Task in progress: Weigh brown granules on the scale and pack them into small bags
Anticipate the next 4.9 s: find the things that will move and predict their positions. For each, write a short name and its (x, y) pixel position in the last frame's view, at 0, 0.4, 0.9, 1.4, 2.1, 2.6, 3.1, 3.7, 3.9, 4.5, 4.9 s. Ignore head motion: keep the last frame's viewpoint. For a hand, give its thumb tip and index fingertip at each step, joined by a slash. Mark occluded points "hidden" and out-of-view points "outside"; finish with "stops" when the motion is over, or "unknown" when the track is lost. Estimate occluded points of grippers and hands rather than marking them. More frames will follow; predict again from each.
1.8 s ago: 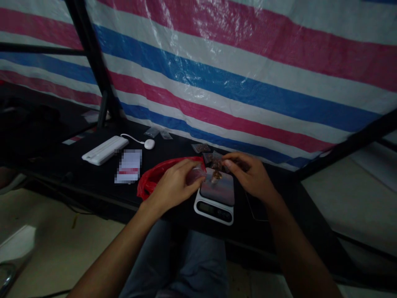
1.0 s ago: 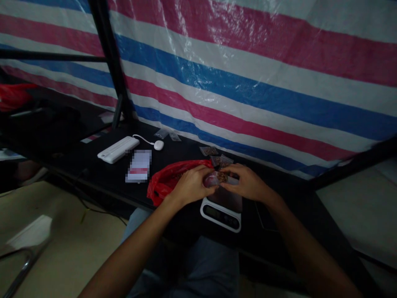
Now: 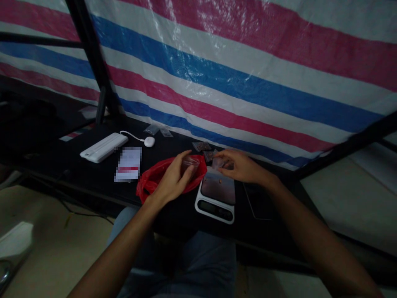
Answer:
red plastic bag: (158, 177) (158, 177) (158, 177) (158, 177) (158, 177) (158, 177) (174, 164) (173, 179) (174, 184) (175, 181) (180, 183)
small clear zip bag: (190, 164) (187, 163) (187, 172) (192, 174) (221, 150) (207, 152) stops
left hand: (193, 166)/(192, 152) (188, 165)/(187, 150) (193, 179)/(190, 158) (195, 183)/(194, 158) (178, 182)/(185, 176) (175, 177)/(178, 178) (154, 172)/(162, 174) (161, 168)/(154, 167) (163, 185)/(157, 177) (163, 180)/(171, 167) (170, 176)/(177, 163)
right hand: (217, 170)/(211, 159) (221, 181)/(221, 181) (206, 181)/(204, 183) (199, 178)/(194, 178) (222, 143)/(218, 143) (204, 140)/(201, 139) unknown

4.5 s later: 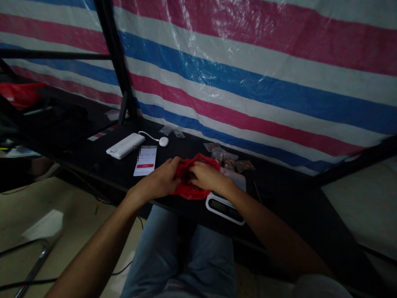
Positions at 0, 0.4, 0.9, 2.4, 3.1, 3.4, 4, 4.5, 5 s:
red plastic bag: (188, 178) (194, 180) (182, 171) stops
left hand: (177, 177)/(184, 165) (183, 173)/(190, 161) (192, 179)/(197, 177) unknown
right hand: (191, 180)/(187, 176) (196, 174)/(190, 173) (205, 169)/(199, 167) (230, 171)/(225, 169) (213, 166)/(210, 167) (211, 166)/(209, 169) (237, 169)/(232, 164) (240, 166)/(236, 164) (239, 165)/(234, 163)

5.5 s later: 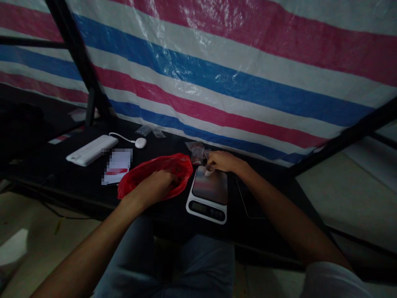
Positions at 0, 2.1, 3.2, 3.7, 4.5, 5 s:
left hand: (171, 183)/(178, 187) (177, 184)/(183, 183) (214, 164)/(218, 168) (214, 168)/(215, 170) (172, 182)/(176, 185) (170, 187)/(174, 181)
right hand: (210, 168)/(208, 171) (221, 164)/(216, 162) (222, 164)/(218, 162) (222, 164)/(217, 162) (221, 171)/(218, 170) (212, 170)/(207, 169)

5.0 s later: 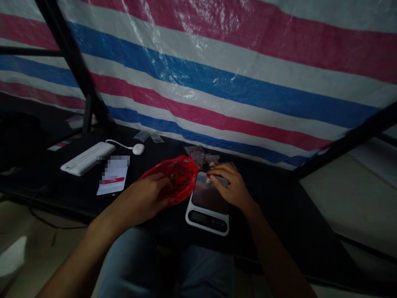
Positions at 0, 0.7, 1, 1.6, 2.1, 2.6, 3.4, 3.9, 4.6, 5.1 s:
red plastic bag: (175, 179) (156, 195) (151, 205) (152, 194) (148, 191) (154, 183) (161, 189) (162, 186) (164, 190) (163, 183)
left hand: (168, 196)/(173, 190) (158, 205)/(161, 209) (166, 177)/(166, 163) (174, 164)/(178, 166) (165, 163)/(172, 161) (160, 177)/(164, 175) (161, 180)/(168, 179) (164, 177)/(171, 177) (169, 178)/(176, 178) (179, 179)/(185, 178)
right hand: (212, 177)/(207, 177) (183, 193)/(181, 196) (181, 189)/(179, 193) (184, 182)/(185, 184) (167, 182)/(167, 179) (168, 179)/(164, 178) (172, 176)/(168, 179) (193, 168)/(189, 165) (209, 178)/(205, 177) (209, 169)/(205, 166)

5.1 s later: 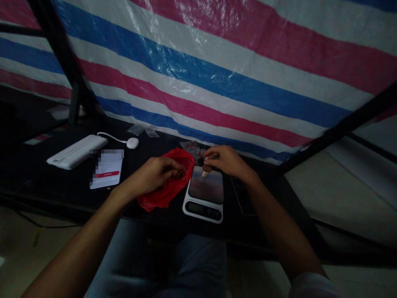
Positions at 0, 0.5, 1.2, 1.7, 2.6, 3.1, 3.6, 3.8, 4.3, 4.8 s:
red plastic bag: (166, 181) (166, 181) (166, 181) (166, 181) (166, 181) (166, 181) (166, 181) (166, 181) (156, 180) (153, 177)
left hand: (176, 172)/(182, 172) (204, 166)/(211, 168) (209, 169)/(216, 166) (206, 170)/(213, 162) (181, 172)/(182, 169) (195, 164)/(196, 167) (209, 164)/(215, 162) (184, 160)/(188, 159) (169, 161)/(164, 162) (163, 158)/(165, 156)
right hand: (205, 163)/(201, 161) (209, 160)/(204, 158) (211, 168)/(207, 166) (209, 171)/(207, 167) (215, 166)/(211, 162) (229, 178)/(226, 177) (217, 169)/(213, 170) (220, 165)/(216, 164) (175, 176)/(167, 179) (166, 171)/(165, 169)

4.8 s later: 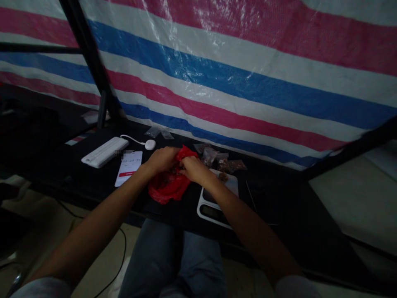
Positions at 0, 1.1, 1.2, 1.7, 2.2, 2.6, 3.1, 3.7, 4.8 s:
red plastic bag: (170, 178) (179, 172) (177, 174) (180, 169) (178, 167) stops
small clear zip bag: (209, 156) (209, 156) (209, 156) (209, 156) (210, 151) (206, 140) (197, 175) (196, 174) (188, 168)
portion of brown granules: (223, 176) (223, 176) (223, 176) (223, 176) (223, 176) (225, 176) (222, 175) (208, 170) hidden
left hand: (178, 159)/(181, 158) (182, 153)/(184, 145) (183, 153)/(185, 147) (183, 144)/(185, 146) (217, 152)/(209, 149) (213, 143)/(205, 126) (202, 182)/(200, 157) (204, 182)/(200, 158) (198, 173)/(192, 160)
right hand: (181, 172)/(180, 171) (195, 160)/(191, 159) (191, 165)/(187, 165) (237, 163)/(232, 162) (242, 193)/(237, 190) (223, 185)/(224, 176) (220, 181)/(219, 171) (206, 174)/(202, 173) (221, 184)/(221, 174)

